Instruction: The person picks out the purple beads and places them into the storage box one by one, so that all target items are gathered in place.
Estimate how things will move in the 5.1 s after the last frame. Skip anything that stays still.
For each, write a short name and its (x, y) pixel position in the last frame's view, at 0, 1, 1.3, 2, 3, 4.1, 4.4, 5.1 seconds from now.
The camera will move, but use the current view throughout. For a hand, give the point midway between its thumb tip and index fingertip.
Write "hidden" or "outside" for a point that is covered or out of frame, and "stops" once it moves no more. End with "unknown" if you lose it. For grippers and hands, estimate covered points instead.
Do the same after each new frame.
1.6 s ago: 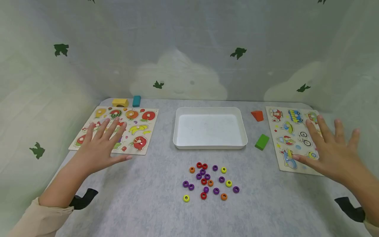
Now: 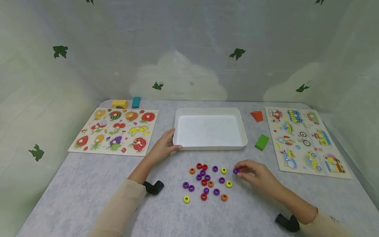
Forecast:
purple bead: (236, 171) (221, 132) stops
purple bead: (215, 169) (215, 169) (215, 169) (214, 161) (219, 136) stops
purple bead: (222, 180) (222, 180) (222, 180) (222, 180) (222, 180) (221, 180) (221, 150) (214, 134)
right hand: (230, 170) (215, 132) (210, 143) (208, 161) (211, 135) (215, 180) (216, 151) (208, 134)

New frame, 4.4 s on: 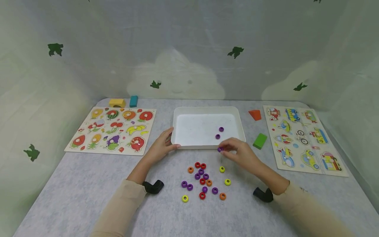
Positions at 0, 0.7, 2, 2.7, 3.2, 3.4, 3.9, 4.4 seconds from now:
purple bead: (220, 149) (213, 133) stops
purple bead: (215, 191) (215, 191) (214, 191) (217, 131) stops
right hand: (214, 150) (207, 133) (206, 190) (212, 131) (211, 129) (208, 134) (200, 171) (198, 169)

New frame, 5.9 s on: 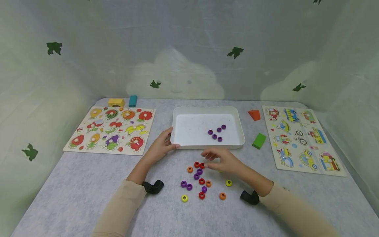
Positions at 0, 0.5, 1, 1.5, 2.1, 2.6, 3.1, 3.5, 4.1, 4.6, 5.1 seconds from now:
purple bead: (200, 172) (199, 172) (205, 145) (216, 133) (217, 134) stops
purple bead: (197, 176) (197, 176) (197, 176) (197, 176) (197, 176) (197, 176) (197, 169) (211, 132) (215, 132) stops
right hand: (198, 160) (192, 173) (201, 146) (211, 132) (203, 141) (188, 175) (190, 169) (206, 132) (208, 132) (201, 154) (198, 189)

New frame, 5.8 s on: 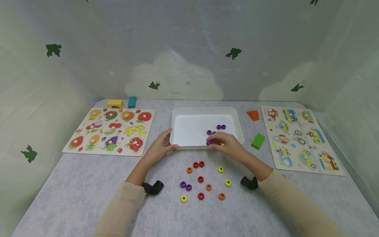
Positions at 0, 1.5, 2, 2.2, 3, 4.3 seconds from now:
purple bead: (188, 188) (188, 188) (188, 186) (190, 178) (213, 135) (213, 136)
right hand: (202, 145) (186, 169) (180, 188) (183, 179) (207, 135) (175, 185)

